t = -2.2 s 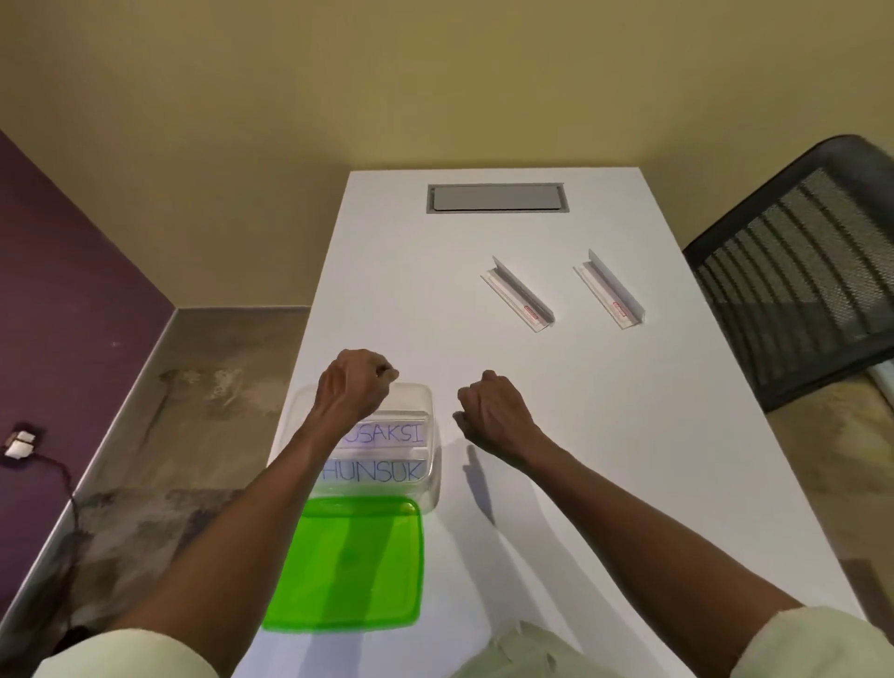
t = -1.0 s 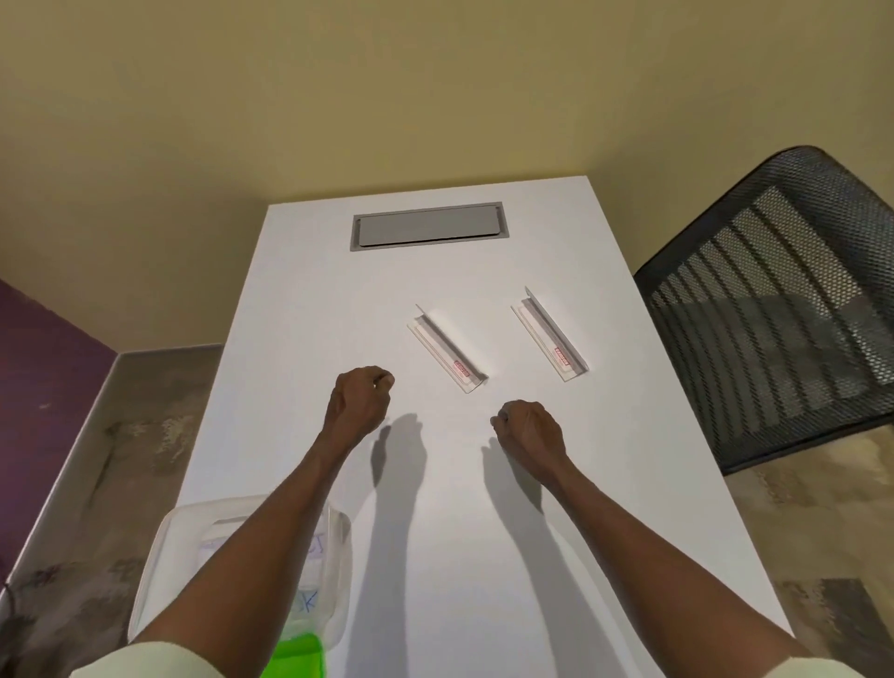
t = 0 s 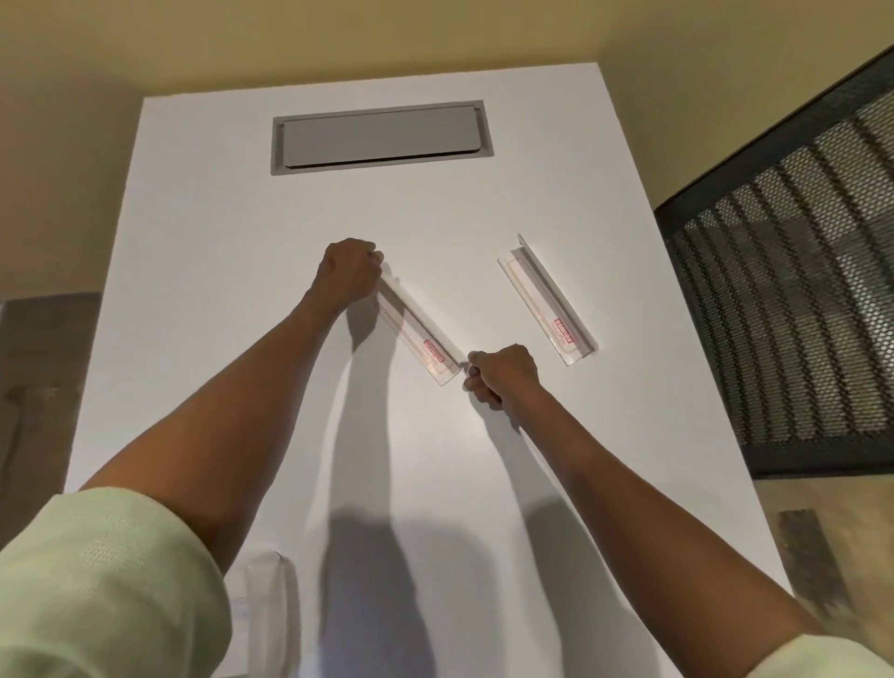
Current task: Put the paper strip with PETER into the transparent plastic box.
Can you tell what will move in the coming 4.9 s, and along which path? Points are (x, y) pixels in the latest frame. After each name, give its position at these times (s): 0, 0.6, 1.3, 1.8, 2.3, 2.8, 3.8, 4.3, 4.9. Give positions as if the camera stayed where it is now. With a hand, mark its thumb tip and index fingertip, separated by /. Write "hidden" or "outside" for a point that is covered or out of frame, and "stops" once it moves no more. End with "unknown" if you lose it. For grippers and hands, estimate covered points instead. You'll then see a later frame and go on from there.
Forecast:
PETER name strip: (416, 326) (405, 339) (431, 368) (439, 397) (439, 401) (438, 399) (437, 411) (416, 439) (379, 510)
left hand: (376, 250)/(376, 267) (347, 281)/(351, 288) (351, 382)/(350, 378) (369, 423)/(369, 422) (357, 431)/(349, 410) (376, 435)/(370, 390) (361, 421)/(368, 403) (316, 457)/(328, 436) (247, 555)/(259, 527)
right hand: (476, 370)/(473, 376) (466, 365)/(464, 378) (516, 380)/(530, 395) (524, 399)/(544, 410) (534, 398)/(528, 399) (510, 397)/(499, 365) (514, 401)/(499, 384) (520, 429)/(495, 413) (492, 545)/(473, 521)

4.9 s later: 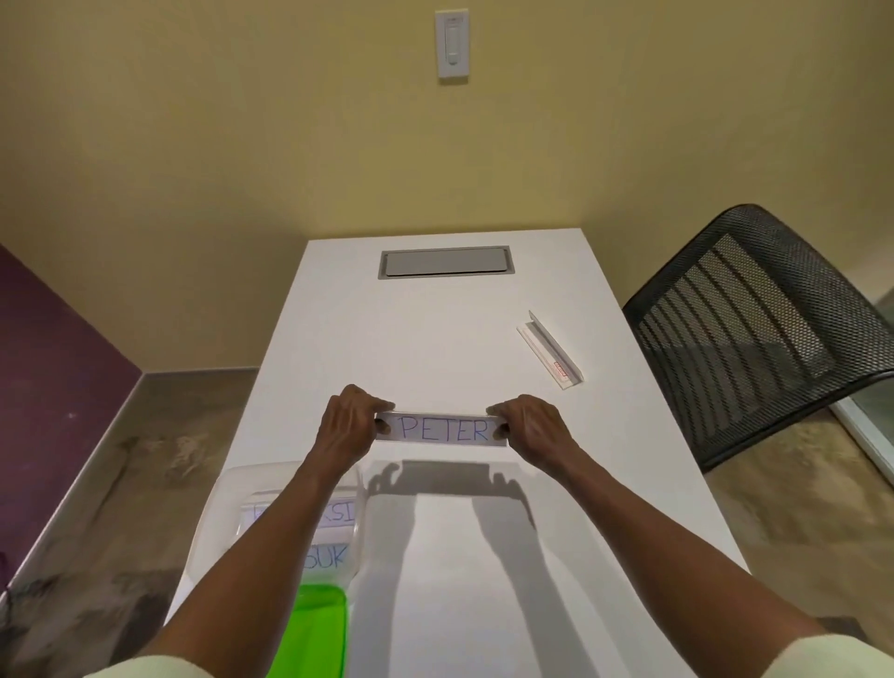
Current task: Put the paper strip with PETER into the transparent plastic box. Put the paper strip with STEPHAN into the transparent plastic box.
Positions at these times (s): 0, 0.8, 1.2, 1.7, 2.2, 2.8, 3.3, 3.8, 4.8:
PETER name strip: (441, 429) (301, 481) (277, 495) (278, 502) (284, 508) (285, 510) (300, 514) stops
left hand: (376, 425)/(384, 410) (234, 479)/(243, 458) (222, 495)/(229, 470) (230, 492)/(237, 489) (213, 524)/(224, 522) (214, 509)/(225, 517) (259, 486)/(255, 473) (314, 449)/(308, 440) (478, 409)/(474, 423)
right hand: (507, 424)/(497, 417) (369, 478)/(376, 480) (342, 489)/(346, 487) (356, 499)/(340, 501) (345, 493)/(343, 506) (339, 485)/(338, 496) (352, 489)/(345, 497) (426, 486)/(414, 491) (595, 469)/(597, 469)

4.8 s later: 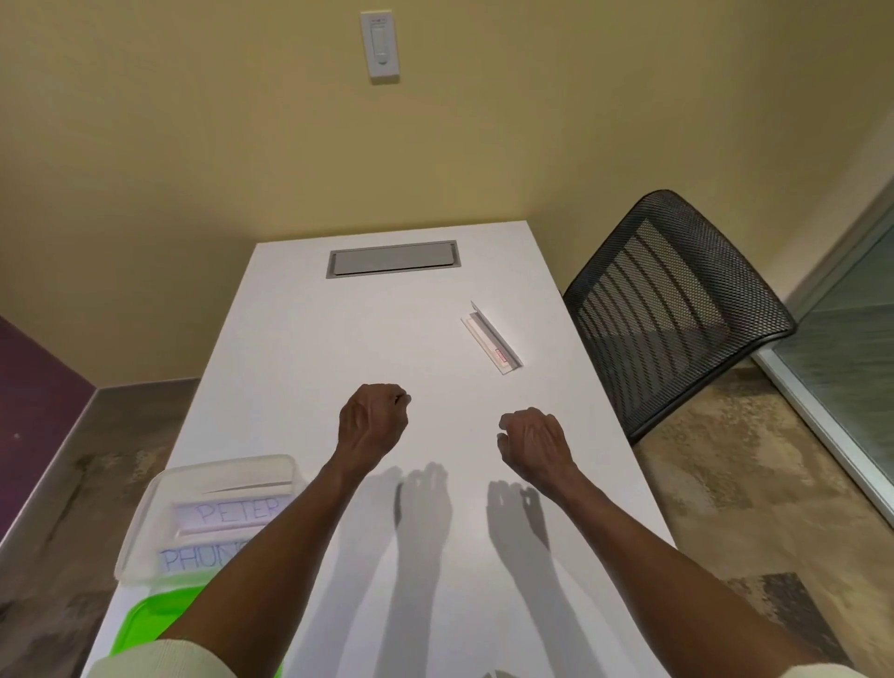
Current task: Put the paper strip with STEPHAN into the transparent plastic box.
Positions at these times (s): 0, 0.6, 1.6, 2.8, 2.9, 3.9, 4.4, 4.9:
STEPHN name strip: (492, 338) (492, 338) (492, 338) (493, 339) (493, 340) (459, 340) (445, 374) (442, 380)
left hand: (399, 394)/(397, 408) (409, 375)/(409, 386) (444, 329)/(446, 338) (478, 302)/(470, 296) (479, 303)/(473, 299) (416, 339)/(408, 350) (402, 381)/(402, 383) (396, 395)/(397, 398)
right hand: (515, 444)/(518, 444) (533, 415)/(537, 415) (529, 373)/(532, 380) (524, 355)/(518, 366) (523, 356)/(518, 364) (514, 356)/(514, 362) (498, 378)/(493, 380) (496, 388)/(504, 384)

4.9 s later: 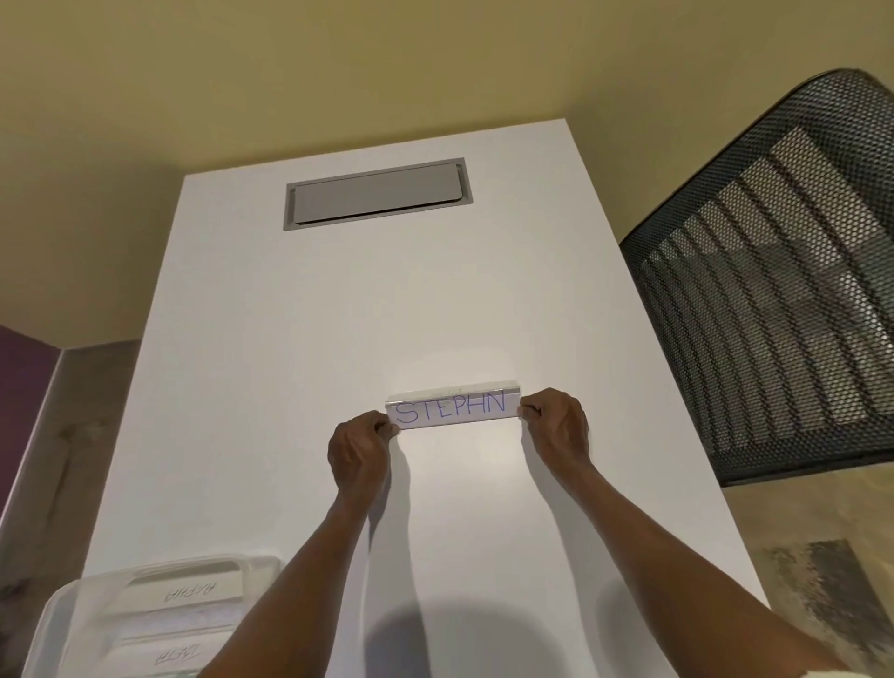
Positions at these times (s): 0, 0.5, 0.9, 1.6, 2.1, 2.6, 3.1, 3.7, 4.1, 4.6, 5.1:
STEPHN name strip: (454, 405) (454, 407) (455, 405) (454, 405) (445, 415) (396, 459) (287, 568) outside outside outside outside
left hand: (390, 430)/(391, 437) (372, 426)/(376, 407) (389, 421)/(393, 389) (390, 405)/(399, 395) (371, 416)/(382, 418) (301, 458)/(321, 438) (196, 529)/(218, 508) (62, 625)/(69, 600) (17, 666)/(28, 639) outside/(50, 663) outside/(73, 676)
right hand: (533, 415)/(547, 419) (536, 416)/(535, 394) (534, 410)/(522, 375) (527, 406)/(520, 390) (521, 399)/(512, 387) (504, 440)/(489, 426) (407, 521)/(401, 511) (240, 618)/(255, 602) (186, 666)/(196, 625) outside/(198, 643) outside

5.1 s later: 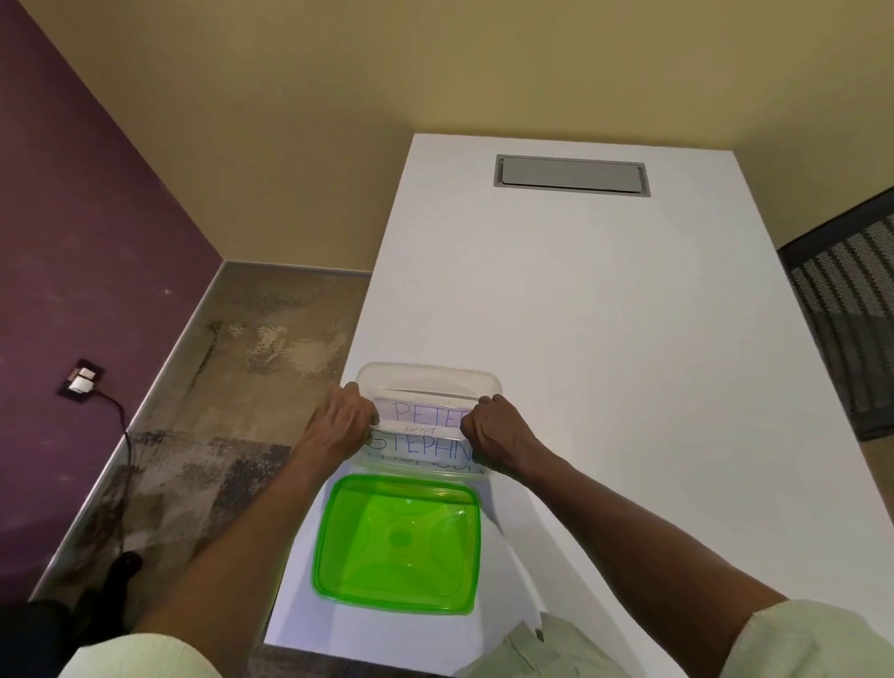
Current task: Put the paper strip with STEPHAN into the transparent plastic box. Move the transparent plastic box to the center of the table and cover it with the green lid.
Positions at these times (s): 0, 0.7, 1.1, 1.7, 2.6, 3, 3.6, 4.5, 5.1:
STEPHN name strip: (420, 445) (416, 451) (417, 449) (596, 418) stops
transparent plastic box: (425, 421) (425, 421) (425, 421) (425, 421) (422, 428) (449, 416) (590, 398) (628, 395) (628, 395)
left hand: (368, 432)/(372, 420) (349, 459)/(363, 449) (342, 463)/(356, 446) (331, 378)/(342, 390) (350, 401)/(344, 402) (370, 390)/(368, 391) (508, 371)/(516, 374) (548, 374)/(546, 367) (547, 376)/(551, 371)
right hand: (498, 464)/(493, 452) (486, 452)/(484, 452) (491, 457)/(489, 455) (487, 391)/(495, 387) (500, 414)/(501, 409) (532, 401)/(527, 398) (682, 390)/(680, 408) (715, 383)/(733, 393) (712, 381)/(733, 384)

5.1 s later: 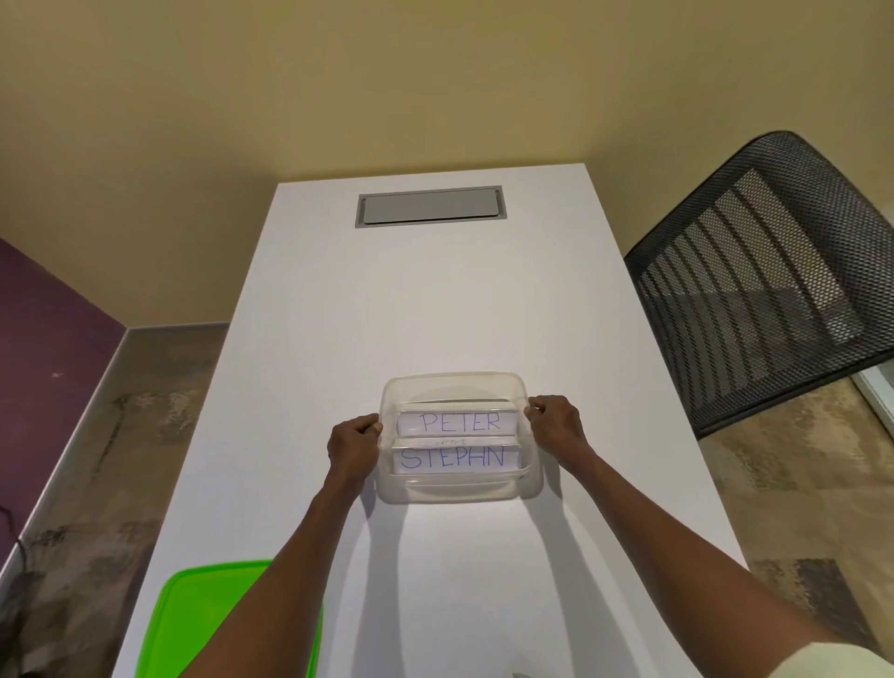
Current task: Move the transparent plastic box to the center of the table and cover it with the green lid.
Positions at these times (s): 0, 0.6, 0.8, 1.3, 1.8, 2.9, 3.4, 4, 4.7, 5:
green plastic lid: (223, 625) (223, 625) (223, 625) (223, 625) (233, 640) (290, 531) (383, 435) (448, 366) (432, 387) (439, 377)
left hand: (377, 429)/(384, 423) (334, 440)/(342, 441) (298, 455)/(309, 451) (197, 547)/(200, 534) (189, 602)/(178, 588) (198, 504)/(206, 487) (299, 407)/(295, 381) (323, 342)/(348, 345) (351, 395)/(358, 396) (351, 391)/(365, 395)
right hand: (533, 409)/(539, 414) (539, 389)/(544, 382) (512, 383)/(503, 381) (357, 490)/(354, 504) (321, 605)/(328, 608) (391, 514)/(389, 494) (487, 426)/(473, 420) (525, 373)/(527, 356) (528, 357)/(517, 352) (558, 347)/(561, 302)

